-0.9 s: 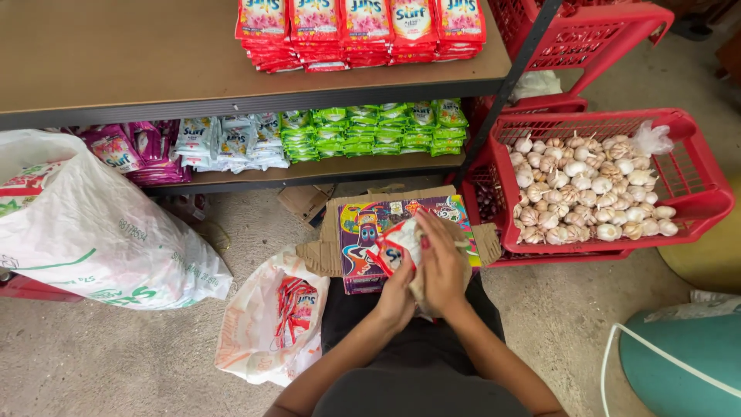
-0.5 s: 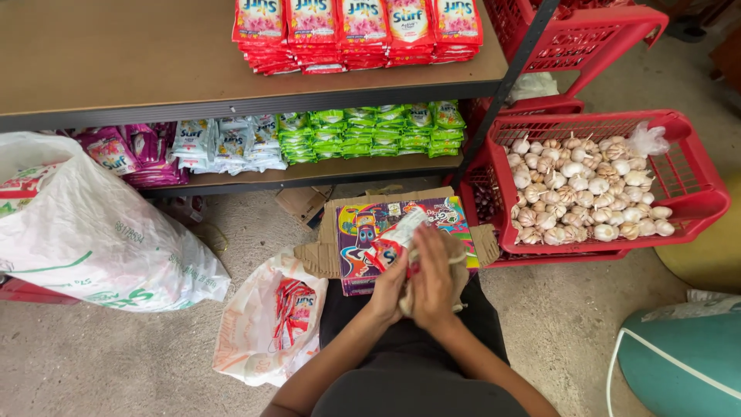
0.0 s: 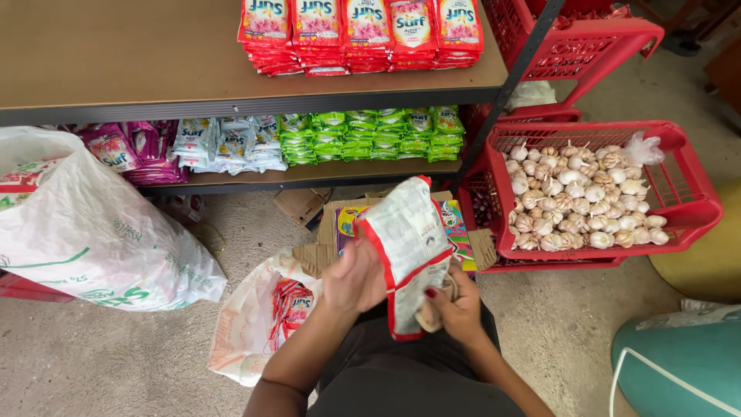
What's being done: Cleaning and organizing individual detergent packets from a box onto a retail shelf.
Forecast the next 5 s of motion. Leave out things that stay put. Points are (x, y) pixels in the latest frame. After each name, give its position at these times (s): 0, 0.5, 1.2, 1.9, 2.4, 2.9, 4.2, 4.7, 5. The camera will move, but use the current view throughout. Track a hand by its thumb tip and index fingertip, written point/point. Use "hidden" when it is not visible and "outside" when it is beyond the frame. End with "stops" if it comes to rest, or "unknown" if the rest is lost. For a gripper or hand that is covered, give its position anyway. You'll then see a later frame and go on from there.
strip of red Surf detergent packets: (405, 249) (416, 258) (411, 248) (409, 255) (410, 257) (413, 278) (408, 279) (455, 288) (488, 304)
beige wiping cloth: (438, 301) (466, 264) (443, 269) (469, 275) (451, 246) (518, 253) (549, 212) stops
left hand: (344, 238)/(406, 209) (422, 286)/(440, 278) (405, 266)/(432, 251) (414, 258)/(426, 232) (407, 257)/(432, 238) (399, 263)/(432, 243) (397, 272)/(419, 266) (399, 271)/(418, 260) (388, 257)/(415, 251)
right hand: (433, 286)/(438, 263) (473, 241)/(478, 225) (451, 254)/(446, 224) (480, 259)/(485, 244) (454, 259)/(452, 233) (610, 186)/(595, 184) (423, 307)/(420, 285) (508, 324)/(498, 292) (666, 414)/(631, 384)

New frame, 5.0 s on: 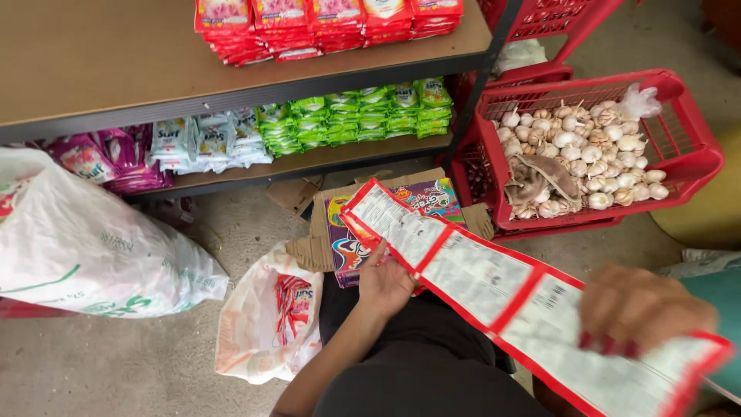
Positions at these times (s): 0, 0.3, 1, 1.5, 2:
strip of red Surf detergent packets: (486, 280) (495, 277) (477, 282) (451, 215) (416, 232)
left hand: (383, 241)/(410, 233) (382, 234)/(419, 231) (383, 226)/(397, 215) (439, 294)/(445, 259) (423, 276)/(431, 268)
right hand: (671, 378)/(634, 350) (738, 410)/(708, 403) (617, 345)/(608, 309) (463, 147)/(461, 143) (465, 227)/(451, 212)

